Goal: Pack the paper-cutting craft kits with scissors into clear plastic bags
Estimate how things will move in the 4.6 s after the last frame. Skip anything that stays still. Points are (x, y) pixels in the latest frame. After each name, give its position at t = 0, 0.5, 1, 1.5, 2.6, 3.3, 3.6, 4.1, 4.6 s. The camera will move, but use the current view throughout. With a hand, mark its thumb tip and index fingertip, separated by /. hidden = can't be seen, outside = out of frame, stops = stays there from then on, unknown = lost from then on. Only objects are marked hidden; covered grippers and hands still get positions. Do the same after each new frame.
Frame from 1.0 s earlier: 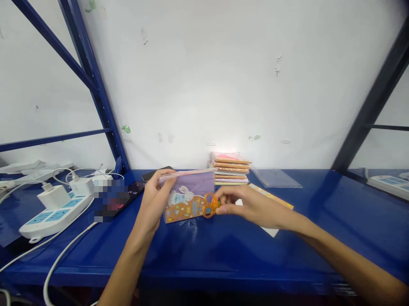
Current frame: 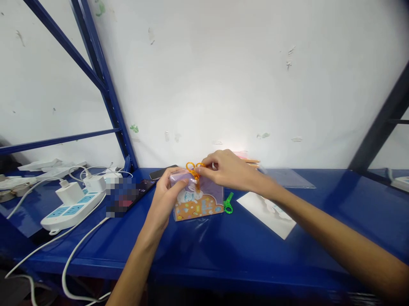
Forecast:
purple paper kit with bunny cover in clear bag: (198, 197) (198, 197) (198, 196) (198, 195) (197, 201) (199, 236) stops
orange scissors: (196, 173) (200, 173) (206, 169) (205, 169) (198, 210) (197, 240) stops
left hand: (189, 178)/(187, 171) (187, 180)/(186, 171) (187, 180)/(186, 172) (186, 180)/(186, 172) (184, 181)/(179, 173) (190, 208)/(191, 206) (189, 205)/(193, 207) (188, 206)/(193, 209) (200, 206)/(205, 207)
right hand: (197, 169)/(206, 183) (206, 172)/(219, 181) (214, 167)/(218, 175) (210, 164)/(215, 174) (205, 174)/(202, 172) (213, 204)/(209, 207) (215, 205)/(210, 207) (216, 207)/(210, 209) (212, 209)/(209, 214)

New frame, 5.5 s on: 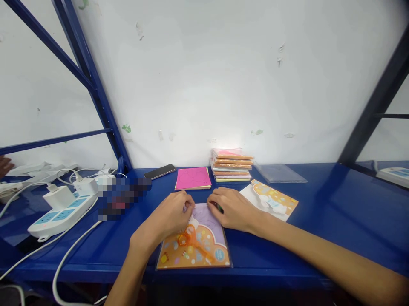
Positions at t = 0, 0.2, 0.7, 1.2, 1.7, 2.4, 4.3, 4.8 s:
purple paper kit with bunny cover in clear bag: (194, 236) (195, 236) (195, 236) (196, 236) (195, 241) (201, 224) (240, 143) (201, 147)
orange scissors: (192, 241) (193, 240) (194, 241) (194, 242) (194, 248) (199, 233) hidden hidden
pink paper stack: (192, 178) (192, 178) (192, 178) (192, 178) (192, 178) (192, 178) (193, 180) (193, 192)
left hand: (193, 204)/(196, 210) (196, 208)/(203, 208) (193, 206)/(198, 212) (192, 200)/(197, 196) (187, 200)/(187, 208) (187, 183)/(188, 185) (188, 179)/(184, 178) unknown
right hand: (210, 205)/(209, 208) (210, 207)/(207, 210) (211, 206)/(211, 211) (216, 198)/(216, 204) (212, 196)/(220, 200) (208, 200)/(208, 202) (247, 138)/(259, 140) (212, 137)/(214, 142)

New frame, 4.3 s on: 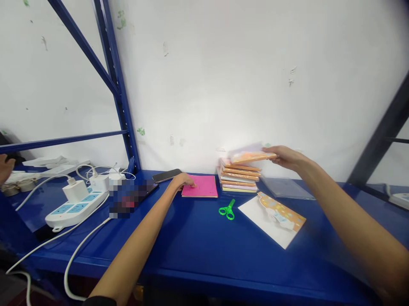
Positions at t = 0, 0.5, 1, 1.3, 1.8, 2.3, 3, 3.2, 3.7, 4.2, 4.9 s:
purple paper kit with bunny cover in clear bag: (252, 155) (216, 155) (199, 177) (200, 181) (205, 181) stops
pink paper stack: (200, 186) (199, 198) (198, 215) (198, 216) (196, 215) (196, 219) (198, 221) (196, 220) (210, 223) (209, 223) (258, 205)
white and orange bunny cover card: (273, 218) (273, 218) (273, 218) (273, 218) (273, 218) (278, 217) (291, 216) (290, 223) (266, 230) (258, 227) hidden
right hand: (258, 150)/(269, 154) (224, 147)/(225, 152) (204, 171)/(206, 165) (204, 177)/(206, 170) (263, 191)/(264, 190) (280, 228)/(257, 191) (284, 202)/(281, 185) (282, 200)/(275, 190) (257, 198)/(245, 190) (252, 199)/(244, 189) (268, 209)/(262, 202)

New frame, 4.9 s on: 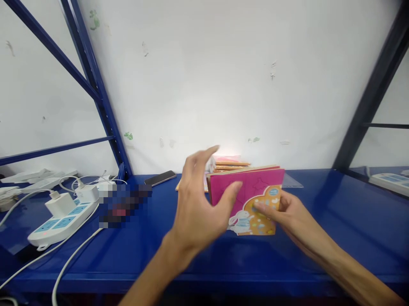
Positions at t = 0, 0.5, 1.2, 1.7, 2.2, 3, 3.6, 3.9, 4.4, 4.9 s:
pink paper stack: (246, 201) (248, 220) (257, 226) (254, 224) (259, 224) (203, 189) (205, 189) (205, 192) (208, 196) (207, 201)
white and orange bunny cover card: (257, 214) (259, 227) (268, 233) (267, 230) (272, 231) (219, 190) (220, 189) (219, 194) (219, 200) (217, 207)
clear plastic bag: (290, 180) (290, 180) (290, 180) (274, 179) (279, 181) (285, 178) (273, 182) (271, 179) (274, 181) (275, 181)
left hand: (235, 185)/(221, 152) (241, 208)/(230, 196) (260, 231)/(250, 216) (253, 221)/(241, 210) (261, 229)/(248, 213) (209, 187)/(197, 176) (207, 188)/(197, 177) (206, 190)/(199, 180) (206, 193)/(201, 185) (207, 196)/(204, 189)
right hand: (253, 204)/(250, 197) (255, 213)/(249, 207) (304, 219)/(282, 196) (285, 179)/(286, 178) (282, 177)/(294, 183) (303, 168)/(293, 185) (282, 172)/(265, 169) (291, 168)/(269, 155) (289, 169)/(269, 153) (291, 170)/(274, 150)

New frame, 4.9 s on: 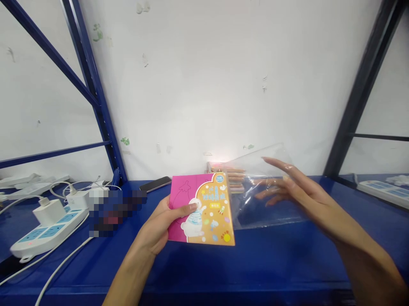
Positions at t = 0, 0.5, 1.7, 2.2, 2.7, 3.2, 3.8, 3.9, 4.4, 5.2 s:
pink paper stack: (201, 208) (199, 203) (216, 210) (210, 184) (187, 206) (193, 212) (216, 222) (219, 221) stops
white and orange bunny cover card: (211, 214) (210, 208) (218, 203) (210, 197) (188, 218) (193, 222) (214, 232) (218, 232) stops
clear plastic bag: (264, 189) (264, 193) (246, 206) (212, 219) (187, 208) (193, 213) (216, 222) (219, 221) stops
green scissors: (219, 218) (219, 218) (219, 218) (219, 218) (219, 218) (231, 225) (251, 221) (249, 214) (247, 197) (226, 225)
left hand: (201, 203)/(199, 196) (200, 199)/(193, 190) (206, 216)/(202, 204) (206, 200)/(200, 192) (181, 188)/(176, 186) (188, 192)/(182, 191) (205, 197)/(202, 201) (210, 199)/(206, 203) (217, 205)/(209, 195) (214, 208)/(208, 197)
right hand: (280, 178)/(264, 159) (282, 174)/(259, 169) (241, 214)/(232, 192) (230, 197)/(219, 188) (223, 231)/(215, 207) (238, 236)/(228, 229) (258, 227)/(249, 223) (255, 219)/(241, 216) (253, 197)/(247, 181) (238, 203)/(233, 190)

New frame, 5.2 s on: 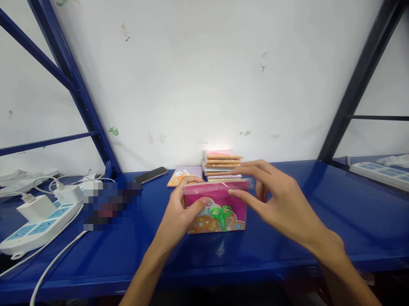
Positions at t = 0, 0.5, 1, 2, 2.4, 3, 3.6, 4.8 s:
pink paper stack: (216, 207) (222, 237) (224, 246) stops
white and orange bunny cover card: (214, 219) (220, 254) (222, 260) stops
clear plastic bag: (216, 207) (222, 237) (224, 246) stops
green scissors: (220, 216) (226, 240) (225, 243) (226, 242) stops
left hand: (210, 196)/(203, 185) (209, 211)/(205, 209) (206, 214)/(209, 211) (210, 212)/(213, 211) (216, 218)/(211, 213) (213, 218)/(209, 214) (217, 217)/(208, 213) (206, 211)/(205, 215)
right hand: (235, 189)/(229, 176) (232, 200)/(230, 204) (240, 205)/(233, 210) (232, 206)/(226, 207) (228, 218)/(231, 213) (230, 223)/(232, 212) (230, 226)/(234, 213) (230, 222)/(238, 212)

